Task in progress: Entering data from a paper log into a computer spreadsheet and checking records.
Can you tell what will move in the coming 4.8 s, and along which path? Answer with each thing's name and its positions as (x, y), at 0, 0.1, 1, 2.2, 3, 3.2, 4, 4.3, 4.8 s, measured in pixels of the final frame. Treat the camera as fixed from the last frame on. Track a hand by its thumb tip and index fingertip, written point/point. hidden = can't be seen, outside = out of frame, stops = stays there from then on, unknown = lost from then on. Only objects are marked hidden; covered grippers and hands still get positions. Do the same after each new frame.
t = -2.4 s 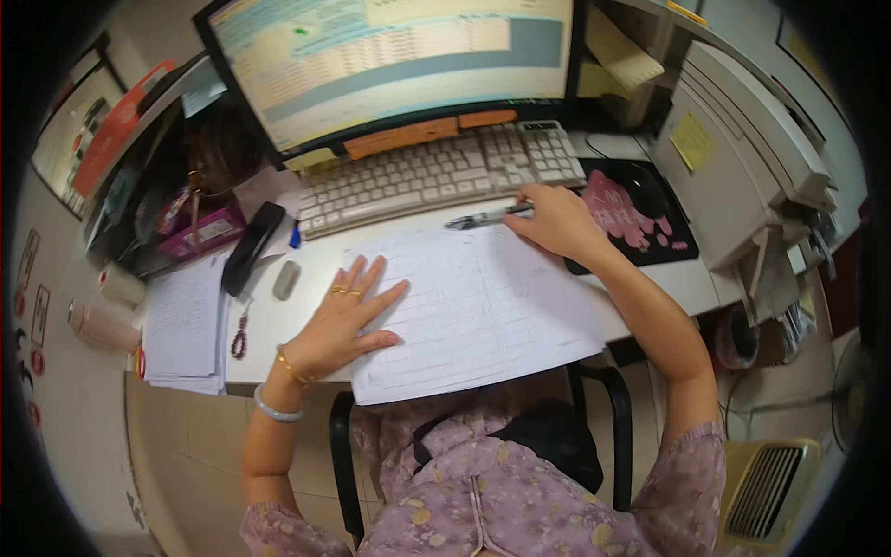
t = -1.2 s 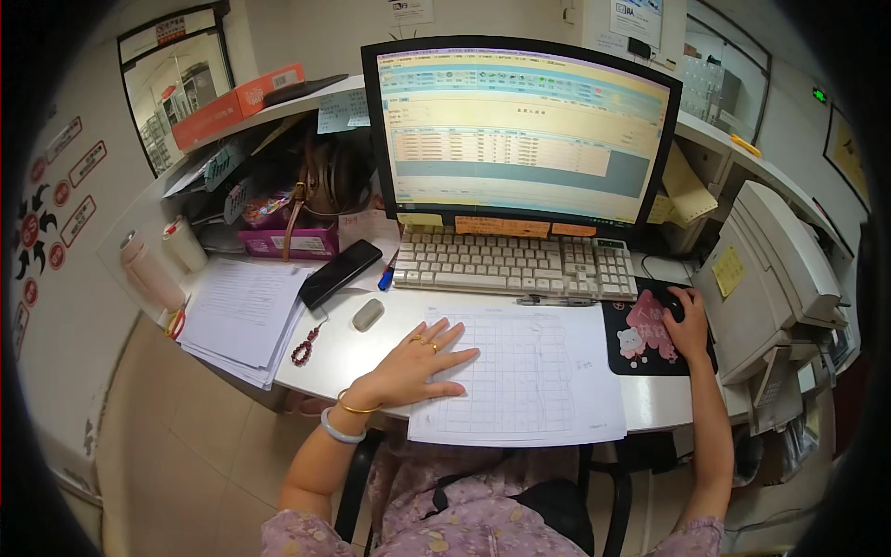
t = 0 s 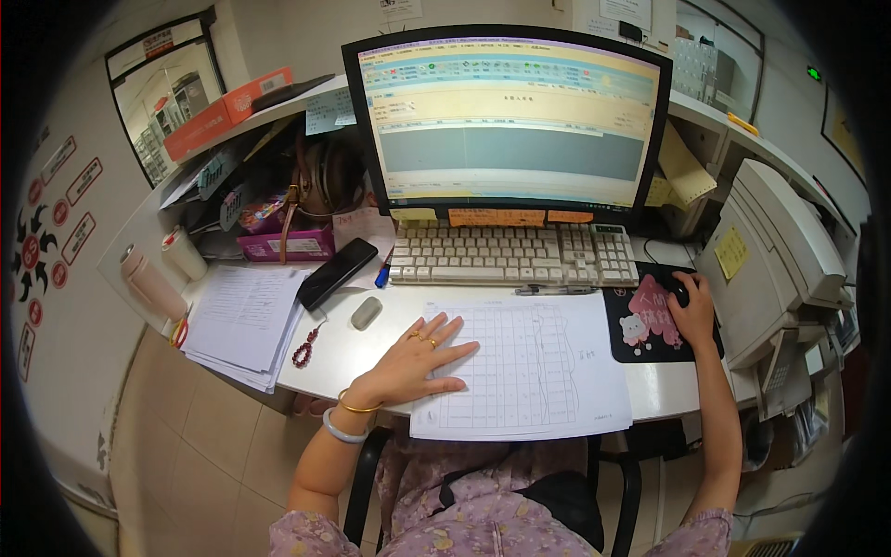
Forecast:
right hand: (671, 298)/(674, 275) (670, 298)/(674, 275) (627, 264)/(619, 246) (671, 299)/(675, 275) (673, 296)/(681, 269) (640, 286)/(630, 268) (630, 271)/(626, 257) stops

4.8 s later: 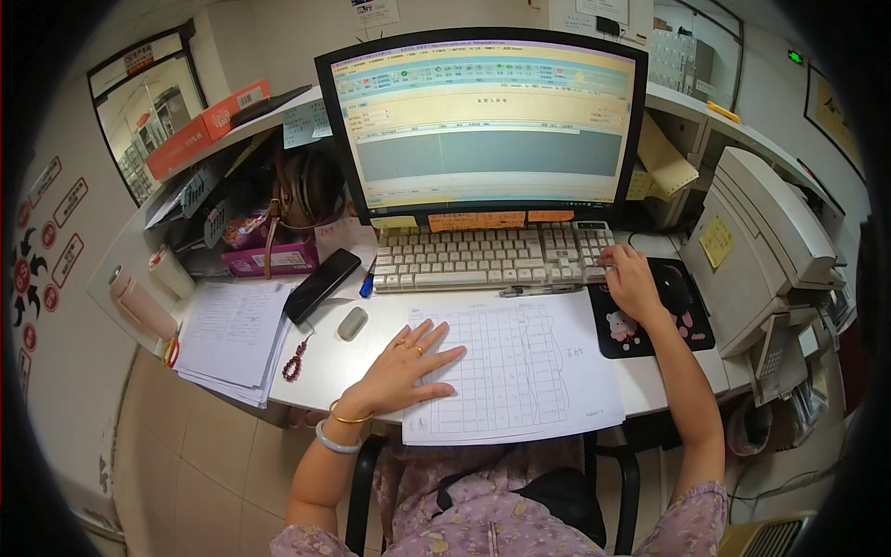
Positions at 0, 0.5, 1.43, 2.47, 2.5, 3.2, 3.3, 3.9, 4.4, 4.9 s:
right hand: (612, 267)/(606, 259) (613, 249)/(610, 231) (599, 264)/(603, 235) (657, 292)/(662, 264) stops

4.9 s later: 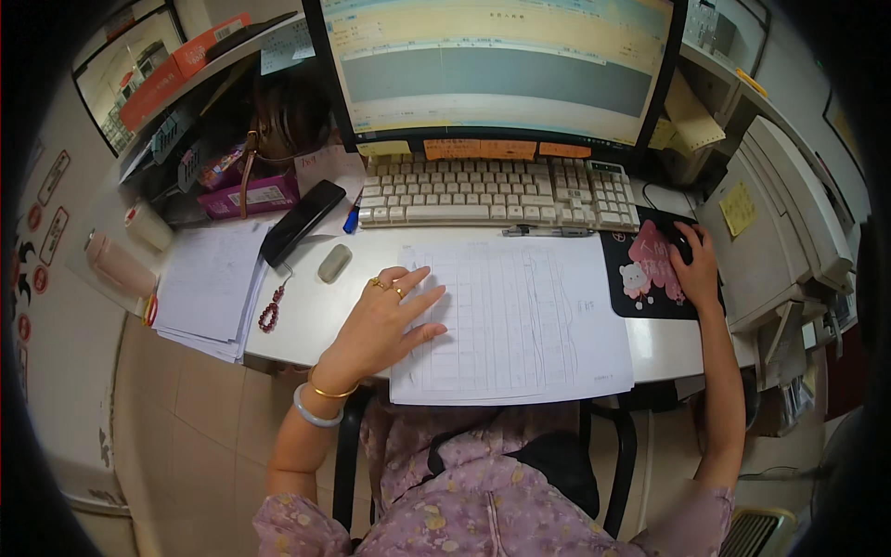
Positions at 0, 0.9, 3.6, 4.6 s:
left hand: (439, 338)/(440, 294) (453, 340)/(455, 304) unknown
right hand: (671, 250)/(675, 225) (619, 222)/(608, 205) (621, 217)/(619, 212) (611, 215)/(609, 191)

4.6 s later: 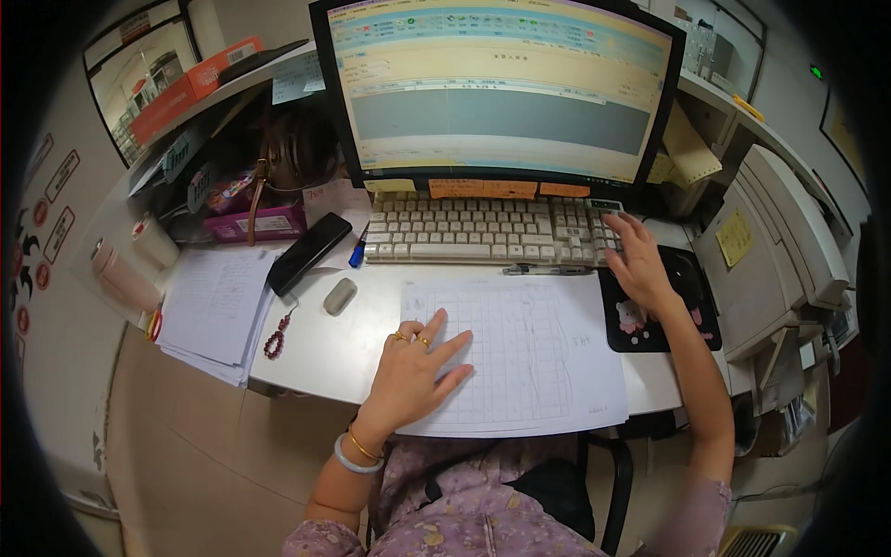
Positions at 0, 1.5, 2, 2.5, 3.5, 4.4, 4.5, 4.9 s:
right hand: (609, 250)/(607, 226) (667, 275)/(672, 255) (667, 274)/(672, 254) (666, 274)/(673, 252) (456, 243)/(436, 229) (434, 230)/(415, 211) (455, 225)/(434, 201) (629, 242)/(626, 222)

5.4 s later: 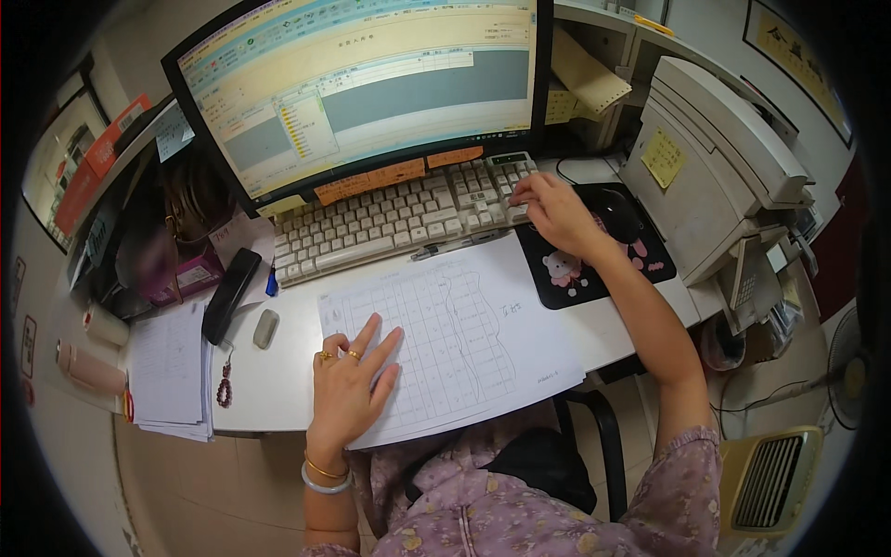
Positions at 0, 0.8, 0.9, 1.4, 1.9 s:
right hand: (531, 199)/(521, 189) (532, 189)/(522, 169) (535, 188)/(526, 167) (598, 217)/(598, 189) (602, 216)/(601, 194)

